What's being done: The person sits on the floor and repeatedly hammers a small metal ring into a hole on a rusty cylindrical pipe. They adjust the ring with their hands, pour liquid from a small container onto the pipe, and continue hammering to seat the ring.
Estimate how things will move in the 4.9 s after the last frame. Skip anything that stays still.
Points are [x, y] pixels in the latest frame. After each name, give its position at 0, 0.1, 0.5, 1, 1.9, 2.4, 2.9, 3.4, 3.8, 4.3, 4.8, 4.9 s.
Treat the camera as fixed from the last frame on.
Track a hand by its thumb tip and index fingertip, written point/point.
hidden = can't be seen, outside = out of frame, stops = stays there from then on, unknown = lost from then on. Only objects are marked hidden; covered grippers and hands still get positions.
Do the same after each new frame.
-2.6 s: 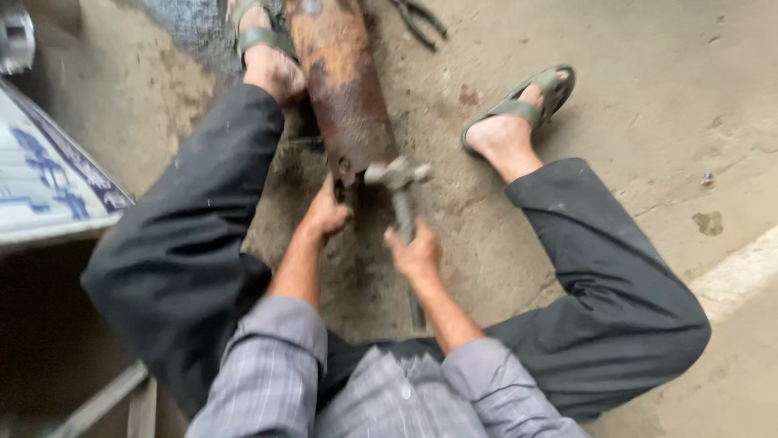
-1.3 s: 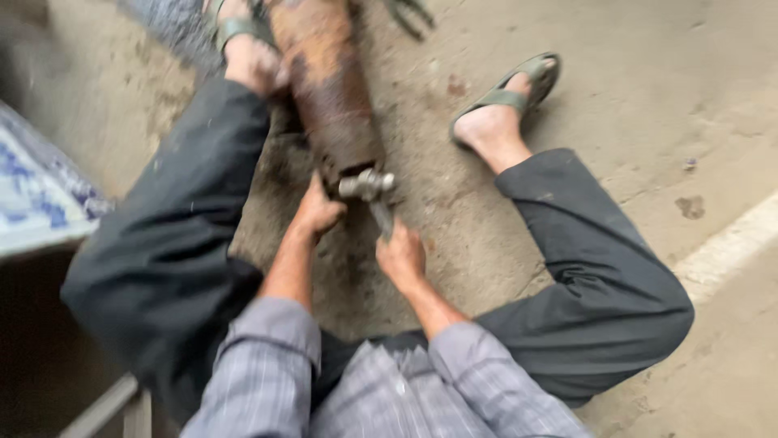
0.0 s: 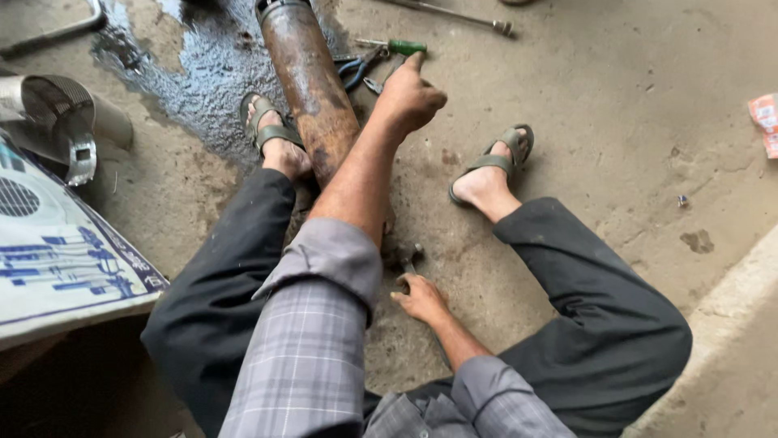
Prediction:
ball-peen hammer: [412, 277] [413, 277] [408, 276] [413, 275] [422, 297] stops
small round tin: hidden hidden outside outside outside [428, 145] [394, 187] [367, 183] [355, 176] [368, 170] [357, 174] [367, 172]
left hand: [433, 98]/[416, 55] [428, 118]/[419, 90] [412, 192]/[393, 181] [439, 122]/[402, 78] [399, 208]/[391, 198] [396, 238]/[390, 233] [391, 256]/[374, 244] [414, 286]/[401, 274] [409, 277]/[394, 267] [411, 281]/[397, 270] [409, 279]/[394, 268] [401, 256]/[387, 248]
right hand: [393, 295]/[402, 279] [392, 300]/[402, 285] [385, 295]/[391, 284] [385, 297]/[392, 284] [443, 151]/[442, 152] [450, 136]/[458, 124] [418, 171]/[409, 152] [383, 168]/[370, 152] [374, 157]/[359, 142] [394, 148]/[379, 137] [378, 146]/[369, 139] [398, 144]/[392, 134]

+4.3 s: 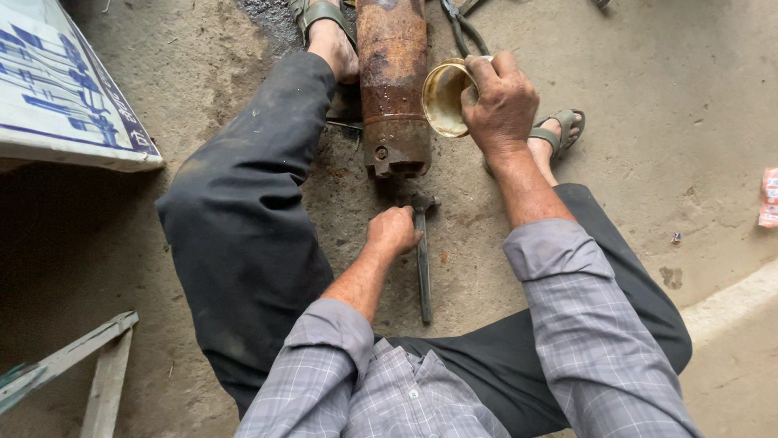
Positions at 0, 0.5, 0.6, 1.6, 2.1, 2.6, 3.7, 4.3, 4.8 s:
ball-peen hammer: [423, 253] [423, 253] [423, 253] [421, 246] [427, 219] [421, 213] [420, 212] [477, 231] [474, 242]
small round tin: [453, 97] [439, 97] [448, 100] [384, 269] [379, 292] stops
left hand: [421, 234]/[408, 218] [418, 231]/[404, 215] [420, 206]/[406, 192] [357, 246]/[356, 240] [364, 255]/[362, 246] [338, 151]/[358, 164] [358, 145]/[364, 153] [362, 152]/[359, 171] [354, 150]/[355, 171]
right hand: [476, 84]/[468, 64] [459, 75]/[453, 63] [479, 82]/[478, 67] [409, 258]/[424, 245] [420, 244]/[424, 244] [415, 235]/[421, 236] [421, 229]/[427, 226] [430, 231]/[433, 227] [434, 225]/[437, 224]

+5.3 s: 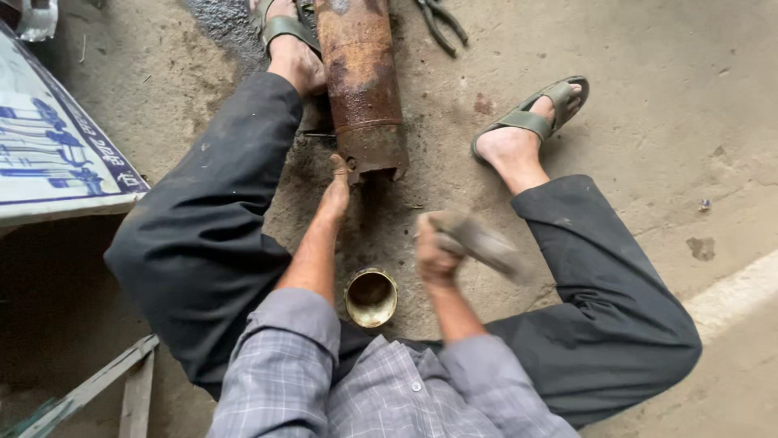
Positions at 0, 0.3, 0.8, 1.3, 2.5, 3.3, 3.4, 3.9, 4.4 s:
ball-peen hammer: [462, 241] [427, 217] [441, 223] [457, 226] [397, 211] [467, 242] [416, 215] [436, 222] [432, 228]
left hand: [336, 154]/[346, 177] [337, 139]/[348, 165] [338, 150]/[349, 174] [336, 150]/[344, 167] [332, 132]/[343, 160] [329, 150]/[343, 170] [328, 149]/[343, 168] [329, 143]/[344, 158] [326, 144]/[346, 157]
right hand: [453, 224]/[456, 221] [416, 224]/[423, 215] [421, 229]/[428, 222] [429, 231]/[432, 229] [409, 235]/[420, 217] [425, 225]/[430, 216] [409, 227]/[414, 216] [426, 220]/[437, 210] [418, 214]/[420, 207]

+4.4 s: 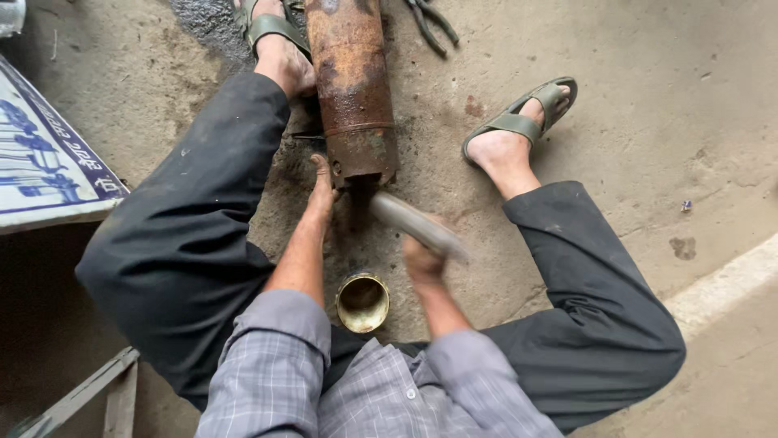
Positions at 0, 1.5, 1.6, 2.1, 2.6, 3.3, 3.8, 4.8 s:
ball-peen hammer: [421, 238] [439, 203] [430, 209] [414, 225] [423, 231] [460, 236] stops
left hand: [315, 149]/[335, 161] [310, 145]/[336, 156] [310, 147]/[336, 161] [310, 147]/[336, 164] [338, 156]/[325, 163] [330, 173]/[326, 169] [339, 184]/[331, 191] [364, 197]/[339, 189]
right hand: [407, 218]/[409, 211] [426, 208]/[435, 208] [418, 211]/[422, 211] [411, 212]/[409, 202] [428, 244]/[439, 232] [379, 149]/[369, 164] [345, 184]/[401, 150] [377, 137]/[372, 149]

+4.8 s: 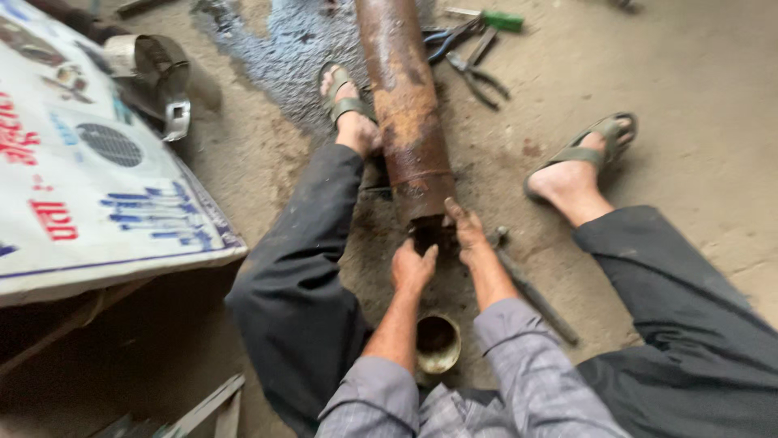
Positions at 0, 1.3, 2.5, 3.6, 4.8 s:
left hand: [436, 245]/[413, 240] [406, 219]/[393, 203] [433, 228]/[387, 207] [427, 233]/[406, 202] [448, 216]/[394, 208]
right hand: [445, 191]/[440, 202] [447, 239]/[475, 215] [457, 209]/[455, 204] [436, 206]/[448, 193] [465, 181]/[434, 194]

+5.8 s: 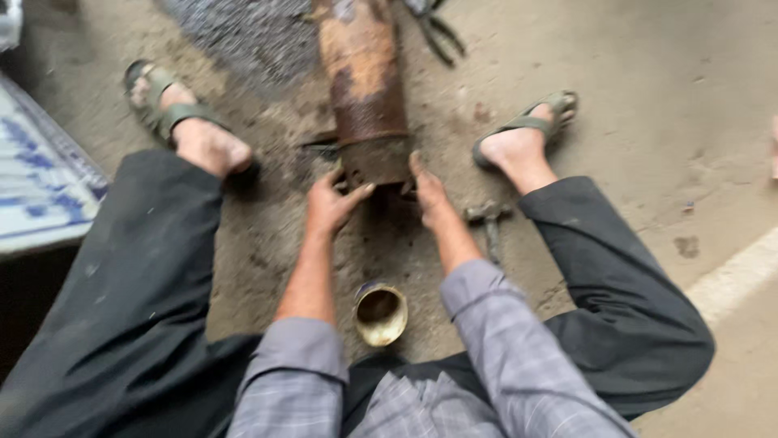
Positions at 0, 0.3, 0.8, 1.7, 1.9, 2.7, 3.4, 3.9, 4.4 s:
left hand: [370, 191]/[346, 169] [370, 196]/[344, 170] [323, 170]/[318, 182] [350, 196]/[337, 188] [359, 183]/[340, 180] [386, 196]/[349, 179] [391, 195]/[357, 186] [370, 171]/[342, 162] [385, 197]/[348, 172]
right hand: [408, 146]/[403, 159] [409, 144]/[382, 158] [393, 162]/[415, 157] [371, 200]/[389, 187] [417, 169]/[414, 182] [408, 150]/[384, 167] [403, 159]/[408, 165] [394, 156]/[404, 158] [413, 154]/[379, 161]

